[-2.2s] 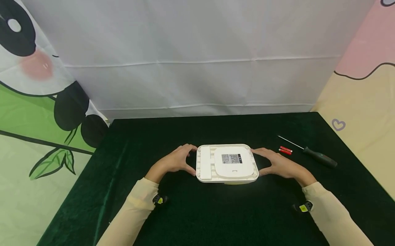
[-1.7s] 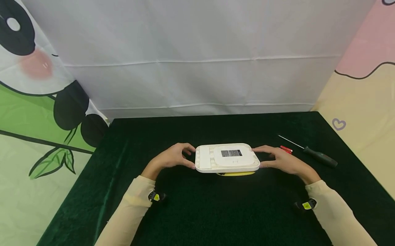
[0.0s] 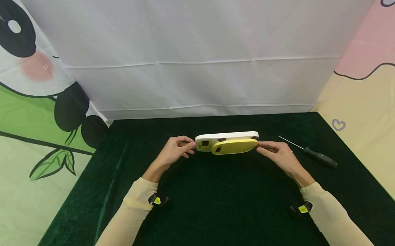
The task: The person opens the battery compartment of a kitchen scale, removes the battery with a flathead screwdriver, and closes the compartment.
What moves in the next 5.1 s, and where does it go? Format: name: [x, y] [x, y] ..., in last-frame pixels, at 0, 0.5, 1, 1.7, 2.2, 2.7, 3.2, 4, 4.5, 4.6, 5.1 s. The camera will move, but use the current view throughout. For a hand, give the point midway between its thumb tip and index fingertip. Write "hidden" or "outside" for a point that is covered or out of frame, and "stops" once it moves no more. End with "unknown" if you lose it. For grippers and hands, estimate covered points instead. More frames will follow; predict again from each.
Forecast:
yellow and white kitchen scale: [227, 143] [227, 144] [228, 144] [226, 145] [225, 151] [227, 159] [227, 162] stops
left hand: [190, 143] [190, 142] [191, 143] [191, 147] [191, 150] [193, 157] [195, 162] [194, 163] [193, 162] [193, 160] [195, 151]
right hand: [251, 146] [250, 146] [252, 144] [250, 144] [247, 149] [248, 154] [247, 157] [247, 158] [248, 159] [248, 160] [249, 173]

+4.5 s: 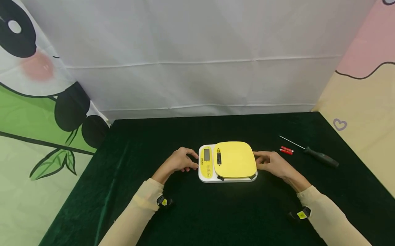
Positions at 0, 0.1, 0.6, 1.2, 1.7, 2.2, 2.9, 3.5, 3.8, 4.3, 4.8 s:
left hand: [194, 161] [193, 160] [195, 151] [197, 151] [195, 154] [192, 158] [192, 169] [192, 172] [189, 167] [193, 158] unknown
right hand: [247, 159] [248, 160] [249, 172] [247, 175] [247, 172] [247, 166] [246, 160] [245, 159] [247, 162] [246, 170] [243, 170]

